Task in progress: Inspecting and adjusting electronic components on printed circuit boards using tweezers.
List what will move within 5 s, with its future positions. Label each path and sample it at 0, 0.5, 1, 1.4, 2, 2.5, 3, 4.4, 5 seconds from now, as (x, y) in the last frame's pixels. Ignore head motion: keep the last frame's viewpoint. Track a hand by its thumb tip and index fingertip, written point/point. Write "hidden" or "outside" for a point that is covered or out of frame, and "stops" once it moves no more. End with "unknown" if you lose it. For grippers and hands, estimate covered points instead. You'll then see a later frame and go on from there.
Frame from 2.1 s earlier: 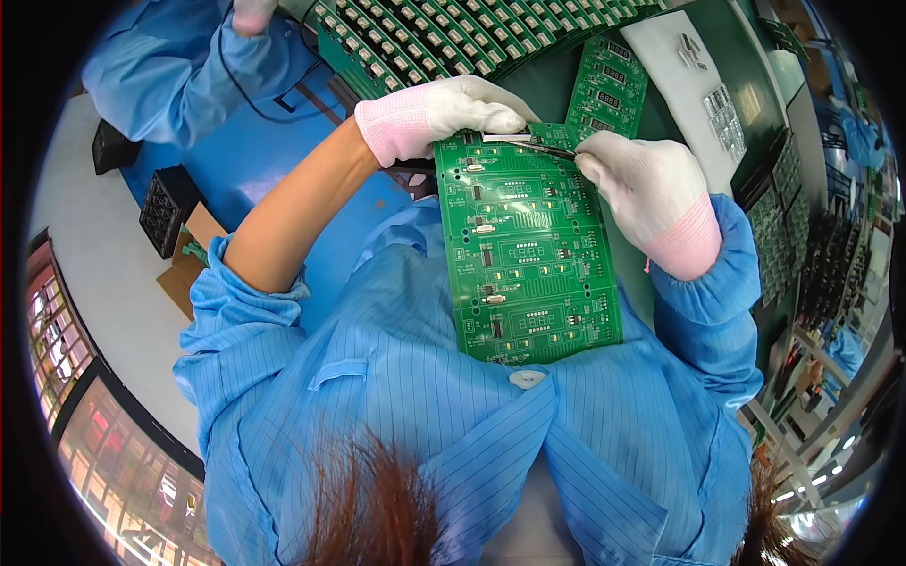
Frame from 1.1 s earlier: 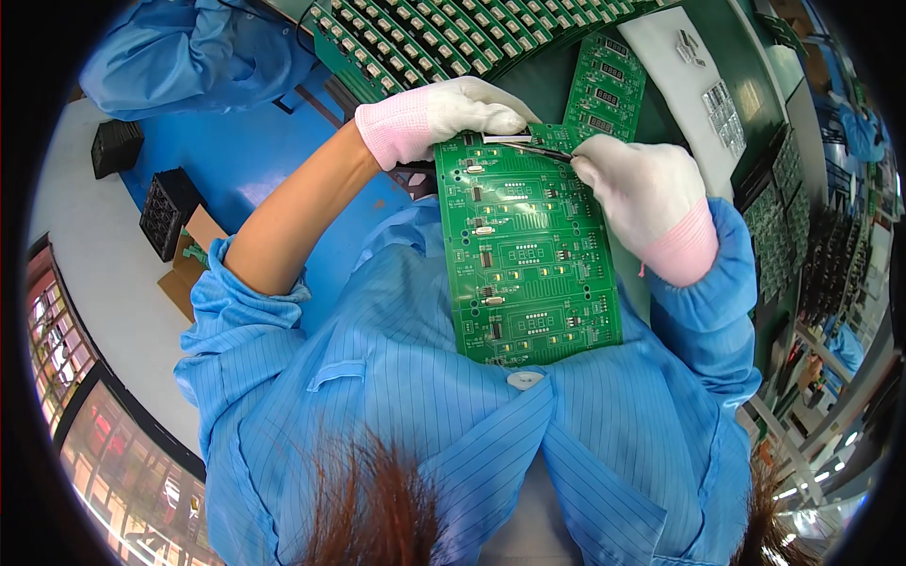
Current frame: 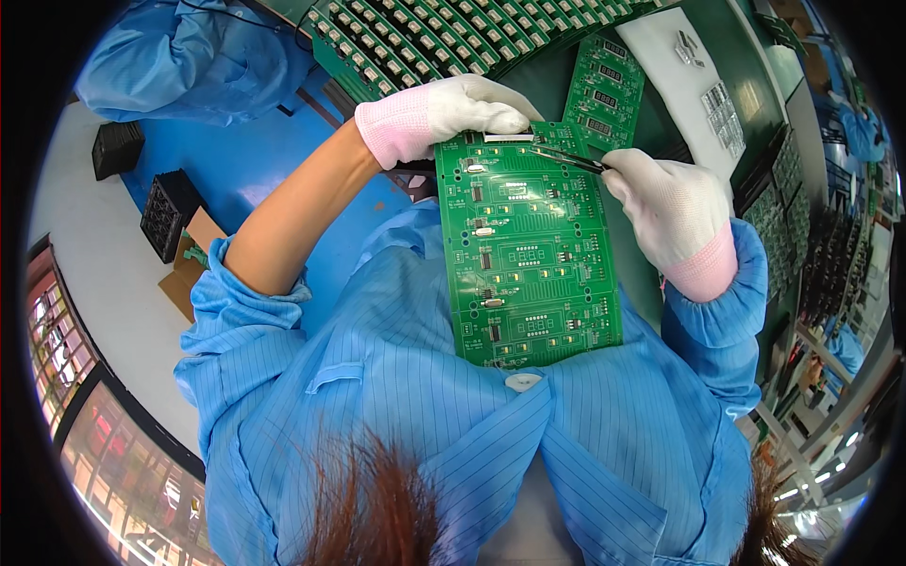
large green circuit board panel: (527, 245) (526, 244) (525, 244) (527, 242) (525, 237) (534, 231) (536, 230) (538, 229) hidden
metal tweezers: (578, 161) (568, 150) (568, 150) (575, 155) (552, 148) (563, 148) (558, 147) (573, 139) (584, 142)
left hand: (533, 125)/(538, 135) (533, 128)/(537, 142) (529, 126)/(534, 140) (531, 121)/(534, 137) (517, 125)/(513, 152) (530, 119)/(523, 145) (533, 116)/(529, 137) (547, 112)/(541, 129) unknown
right hand: (616, 183)/(628, 177) (600, 163)/(604, 150) (603, 164)/(602, 154) (605, 168)/(607, 153) (586, 159)/(590, 150) (594, 169)/(598, 156) (592, 168)/(608, 171) (607, 151)/(608, 144) (616, 159)/(615, 141)

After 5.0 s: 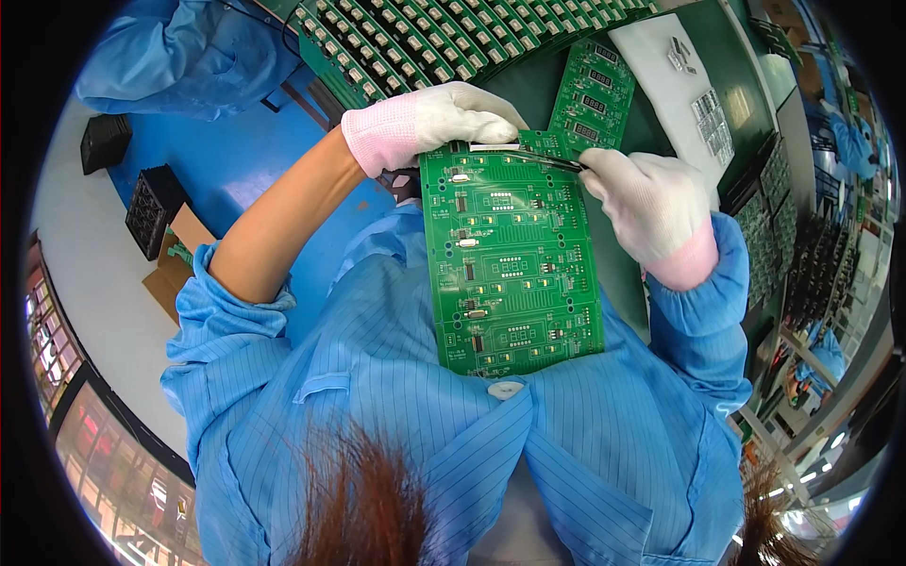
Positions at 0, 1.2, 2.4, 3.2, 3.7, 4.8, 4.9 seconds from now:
large green circuit board panel: hidden hidden (568, 166) (555, 163) (539, 151) (567, 158) (554, 121)
metal tweezers: (559, 163) (552, 162) (744, 141) (706, 90) (639, 87) (644, 95) hidden
white seven-segment display module: hidden hidden (399, 93) (400, 116) (407, 107) (456, 125) (445, 95)
right hand: (592, 182)/(592, 163) (586, 176)/(588, 160) (719, 179)/(678, 120) (698, 127)/(659, 75) (638, 114)/(606, 90) (675, 139)/(635, 115) (661, 118)/(615, 92)

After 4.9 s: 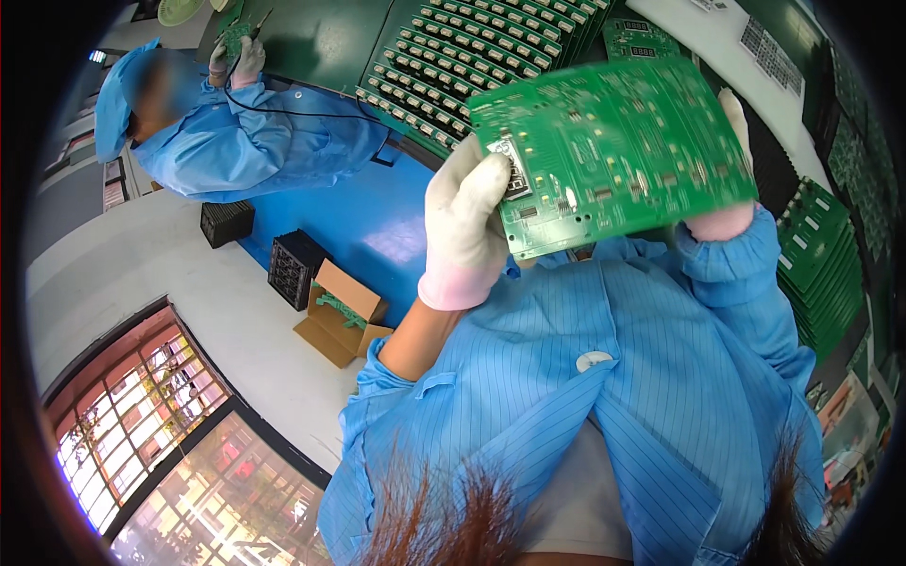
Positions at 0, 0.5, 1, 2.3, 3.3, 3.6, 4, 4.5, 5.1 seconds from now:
large green circuit board panel: (612, 151) (602, 77) (668, 99) (682, 167) (586, 98) (537, 118) (430, 134) (444, 134) (443, 122)
white seven-segment display module: (508, 168) (508, 156) (514, 114) (530, 117) (499, 183) (474, 213) (427, 244) (436, 244) (440, 235)
left hand: (493, 153)/(518, 137) (498, 153)/(492, 126) (514, 131)/(511, 125) (534, 128)/(526, 145) (518, 197)/(512, 163) (495, 226)/(495, 184) (437, 248)/(413, 218) (451, 249)/(425, 225) (462, 234)/(431, 211)
right hand: (713, 102)/(661, 94) (593, 136)/(567, 129) (575, 168)/(563, 110) (583, 204)/(617, 128) (598, 173)/(572, 179) (560, 180)/(542, 196) (581, 190)/(575, 204) (541, 234)/(530, 220) (538, 218)/(527, 201)

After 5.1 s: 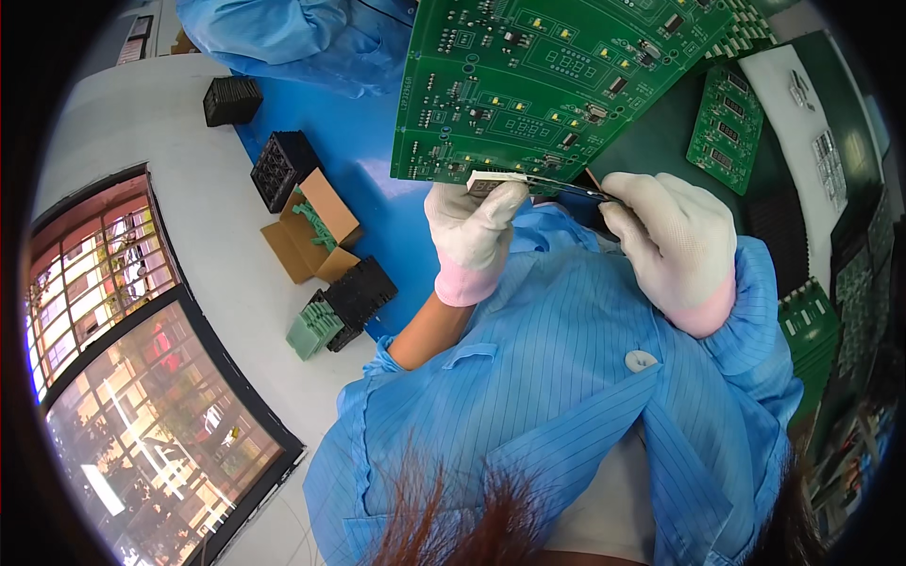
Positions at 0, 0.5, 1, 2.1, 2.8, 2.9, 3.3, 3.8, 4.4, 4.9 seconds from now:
large green circuit board panel: (563, 59) (557, 60) (557, 57) (574, 74) (663, 150) (661, 144) (715, 142) (710, 164) (705, 162) (701, 169)
metal tweezers: (583, 191) (567, 184) (570, 187) (569, 196) (759, 236) (785, 246) (866, 284) (838, 362) (807, 374) (800, 386)
white seven-segment display module: (495, 181) (495, 183) (494, 183) (496, 191) (520, 142) (518, 129) (547, 42) (571, 31) (572, 49) (564, 54)
left hand: (521, 191)/(498, 150) (517, 194)/(495, 151) (505, 201)/(482, 148) (508, 203)/(492, 158) (542, 153)/(550, 106) (537, 145)/(542, 96) (542, 77)/(526, 14) (560, 77)/(552, 18) (561, 84)/(552, 53) (556, 83)/(554, 61)
right hand: (619, 214)/(617, 190) (610, 199)/(600, 175) (602, 206)/(600, 184) (599, 216)/(602, 201) (781, 201)/(742, 139) (764, 208)/(728, 142) (732, 273)/(754, 199) (747, 296)/(745, 235) (716, 289)/(701, 227) (686, 297)/(657, 241)

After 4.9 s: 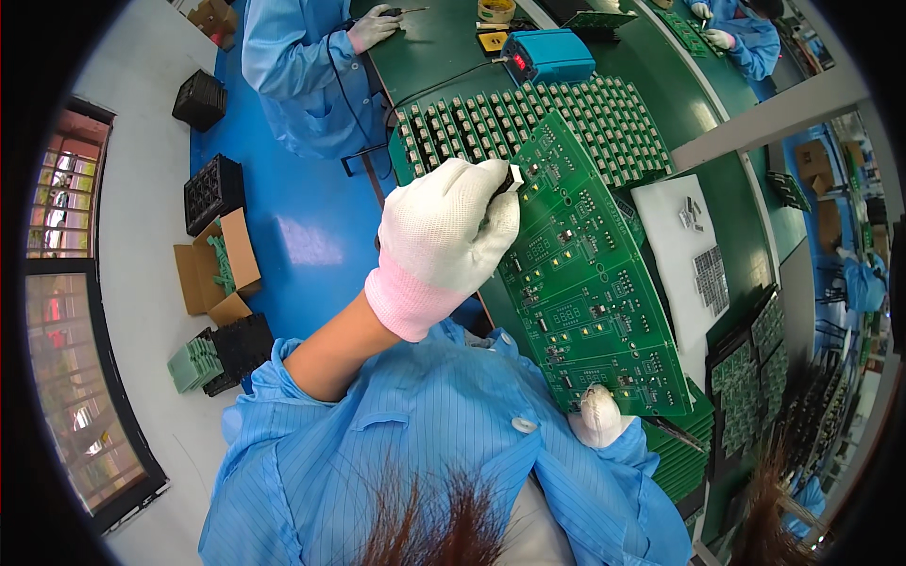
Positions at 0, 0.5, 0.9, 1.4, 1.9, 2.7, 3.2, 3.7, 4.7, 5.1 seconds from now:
large green circuit board panel: (587, 276) (582, 277) (578, 274) (544, 276) (530, 283) (524, 352) (535, 275) (604, 248) (559, 211) (502, 203)
metal tweezers: (675, 433) (670, 440) (695, 403) (678, 327) (652, 323) (615, 288) (663, 288) (709, 312) (557, 322) (484, 293)
white seven-segment display module: (511, 180) (505, 179) (494, 192) (469, 211) (461, 204) (481, 249) (463, 210) (523, 211) (455, 259) (413, 264)
left hand: (499, 198)/(503, 183) (483, 201)/(495, 177) (491, 190)/(479, 172) (476, 206)/(472, 225) (469, 184)/(471, 216) (489, 235)/(468, 256) (473, 207)/(480, 221) (530, 218)/(538, 205) (463, 277)/(465, 238) (417, 277)/(419, 239)
right hand: (565, 373)/(544, 329) (559, 412)/(582, 358) (618, 388)/(621, 334) (626, 349)/(616, 288) (622, 347)/(600, 288) (612, 293)/(599, 276) (652, 299)/(617, 279) (660, 295)/(649, 268) (567, 349)/(570, 326) (504, 321)/(508, 302)

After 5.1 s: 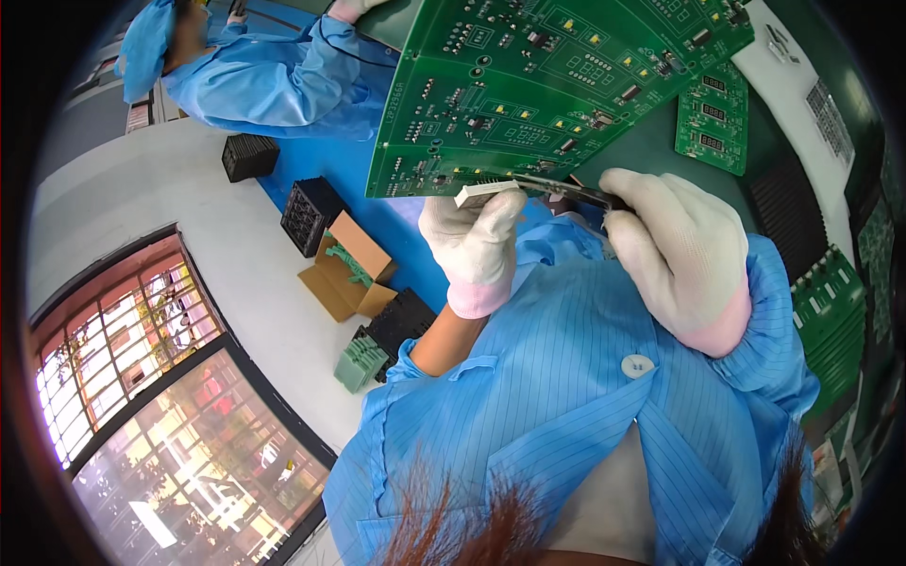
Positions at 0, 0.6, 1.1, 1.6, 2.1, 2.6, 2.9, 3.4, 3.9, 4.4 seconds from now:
large green circuit board panel: (552, 74) (527, 86) (573, 116) (571, 117) (566, 98) (568, 103) (589, 120) (572, 103) (555, 91) (539, 91)
metal tweezers: (583, 194) (548, 201) (549, 210) (547, 208) (555, 198) (554, 201) (558, 202) (549, 211) (560, 209) (558, 198)
white seven-segment display module: (486, 192) (472, 203) (495, 213) (489, 210) (481, 204) (480, 209) (488, 214) (478, 212) (469, 199) (477, 201)
left hand: (499, 205)/(475, 162) (494, 219)/(465, 176) (523, 215)/(489, 181) (521, 220)/(480, 188) (505, 210)/(479, 185) (499, 217)/(477, 192) (505, 216)/(468, 181) (495, 220)/(479, 202) (485, 210)/(456, 170) (500, 204)/(466, 169)
right hand: (623, 223)/(619, 196) (597, 223)/(590, 201) (597, 229)/(594, 215) (584, 225)/(581, 222) (595, 219)/(590, 210) (598, 216)/(592, 204) (601, 216)/(593, 207) (585, 229)/(577, 233) (600, 230)/(592, 219) (590, 230)/(584, 210)

